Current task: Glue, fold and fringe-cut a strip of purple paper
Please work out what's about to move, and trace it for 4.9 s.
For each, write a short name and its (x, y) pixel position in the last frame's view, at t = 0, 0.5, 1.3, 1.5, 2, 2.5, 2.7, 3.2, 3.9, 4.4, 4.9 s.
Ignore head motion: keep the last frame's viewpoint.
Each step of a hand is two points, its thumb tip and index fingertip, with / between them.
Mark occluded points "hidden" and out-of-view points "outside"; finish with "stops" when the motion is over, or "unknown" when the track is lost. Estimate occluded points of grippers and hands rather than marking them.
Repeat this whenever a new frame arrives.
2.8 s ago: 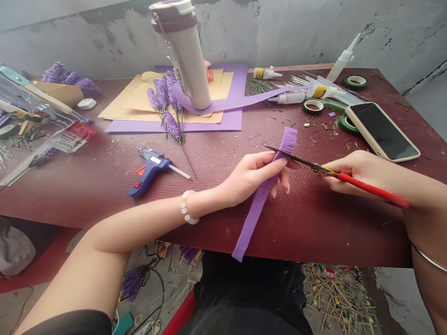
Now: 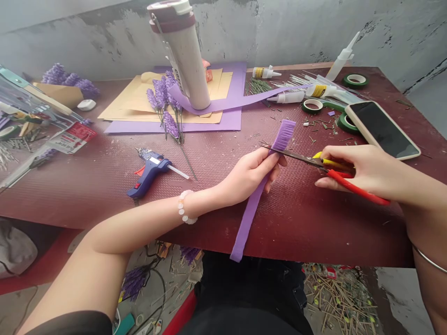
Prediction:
fringed purple paper strip: (258, 189) (260, 191) (261, 191) (261, 190) (260, 191) (265, 194) (265, 193) (259, 189) stops
red and yellow scissors: (325, 167) (316, 162) (319, 166) (320, 168) (322, 166) (333, 171) (331, 170) (318, 163) (318, 166) (328, 168) (324, 165)
left hand: (290, 153)/(280, 168) (286, 151)/(284, 166) (288, 155)/(282, 170) (289, 154)/(284, 173) (289, 156)/(286, 176) (311, 163)/(288, 181) (299, 160)/(291, 174) (279, 151)/(278, 163) (284, 154)/(286, 170) (296, 160)/(287, 173) (287, 160)/(285, 170)
right hand: (302, 181)/(323, 176) (299, 179)/(303, 161) (299, 182)/(312, 176) (300, 182)/(313, 177) (313, 176)/(318, 174) (320, 185)/(337, 185) (310, 183)/(331, 186) (301, 183)/(306, 169) (308, 174)/(317, 174) (312, 177)/(341, 184) (305, 181)/(320, 175)

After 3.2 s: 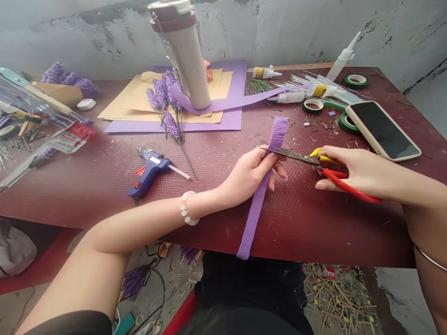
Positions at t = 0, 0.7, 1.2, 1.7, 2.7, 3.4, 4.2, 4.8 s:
red and yellow scissors: (319, 163) (319, 165) (329, 168) (325, 165) (320, 161) (318, 160) (322, 165) (329, 169)
left hand: (280, 151)/(279, 163) (285, 154)/(287, 169) (297, 160)/(288, 173) (289, 160)/(286, 170) (280, 153)/(279, 163) (279, 155)/(275, 164) (282, 157)/(283, 166) (292, 160)/(294, 174)
right hand: (303, 183)/(307, 169) (309, 174)/(318, 173) (314, 177)/(342, 184) (306, 181)/(322, 175) (304, 180)/(304, 164) (302, 189)/(301, 159) (317, 176)/(322, 172) (314, 181)/(336, 186)

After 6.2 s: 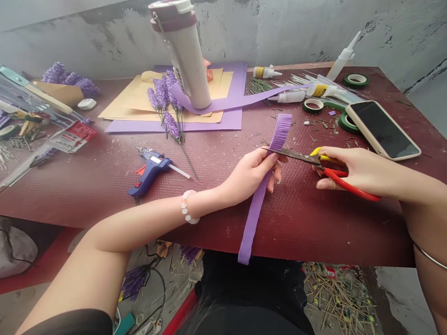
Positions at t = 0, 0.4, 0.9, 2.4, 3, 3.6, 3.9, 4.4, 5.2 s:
red and yellow scissors: (320, 163) (325, 168) (328, 173) (331, 174) (328, 172) (327, 171) (327, 172) (319, 164) (313, 163)
left hand: (280, 153)/(282, 163) (300, 159)/(288, 174) (315, 163)/(293, 182) (313, 157)/(301, 177) (315, 157)/(301, 179) (314, 157)/(299, 176) (310, 154)/(299, 175) (276, 146)/(277, 159) (277, 151)/(278, 164)
right hand: (303, 184)/(305, 169) (310, 194)/(321, 182) (308, 195)/(334, 190) (319, 191)/(339, 187) (321, 201)/(326, 191) (322, 193)/(331, 190) (324, 193)/(330, 190) (305, 188)/(310, 176) (294, 185)/(311, 170)

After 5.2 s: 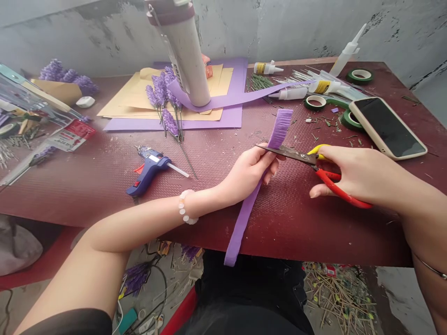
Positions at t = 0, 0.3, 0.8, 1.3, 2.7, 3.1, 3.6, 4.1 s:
red and yellow scissors: (315, 162) (315, 163) (319, 166) (323, 167) (315, 161) (317, 161) (319, 164) (330, 169)
left hand: (278, 150)/(278, 163) (289, 149)/(277, 168) (282, 153)/(282, 168) (287, 154)/(284, 168) (295, 148)/(281, 166) (294, 151)/(283, 166) (284, 155)/(279, 169) (294, 153)/(293, 169)
right hand: (295, 185)/(313, 170) (296, 183)/(315, 171) (317, 170)/(321, 177) (317, 170)/(328, 182) (295, 180)/(317, 167) (311, 172)/(325, 169) (315, 167)/(325, 174) (312, 184)/(338, 187)

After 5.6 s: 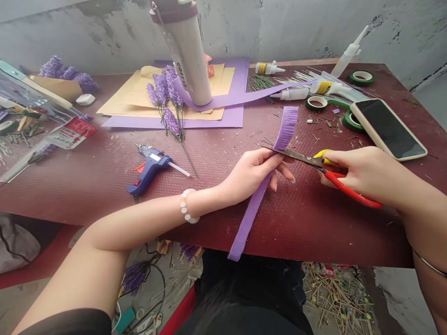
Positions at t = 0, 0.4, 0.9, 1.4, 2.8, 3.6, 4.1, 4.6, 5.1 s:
red and yellow scissors: (322, 165) (325, 166) (321, 163) (318, 162) (320, 160) (320, 162) (325, 165) (329, 168) (334, 172)
left hand: (291, 151)/(288, 175) (290, 154)/(291, 169) (285, 151)/(285, 166) (283, 152)/(286, 163) (303, 149)/(284, 164) (308, 150)/(288, 169) (309, 151)/(294, 173) (307, 159)/(297, 182) (316, 160)/(298, 180)
right hand: (314, 173)/(324, 175) (313, 173)/(328, 179) (301, 179)/(317, 176) (299, 182)/(305, 164) (302, 179)/(307, 159) (307, 171)/(316, 169) (318, 171)/(327, 176) unknown

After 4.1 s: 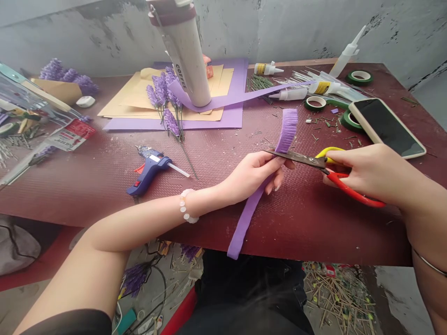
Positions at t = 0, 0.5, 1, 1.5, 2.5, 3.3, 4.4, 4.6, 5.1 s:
red and yellow scissors: (324, 165) (328, 168) (332, 172) (326, 166) (324, 163) (329, 167) (323, 164) (323, 164) (325, 168)
left hand: (307, 151)/(292, 173) (305, 158)/(295, 181) (313, 159)/(297, 180) (298, 159)/(287, 172) (289, 159)/(284, 171) (310, 158)/(291, 174) (292, 157)/(286, 169) (309, 164)/(287, 175) (317, 163)/(295, 182)

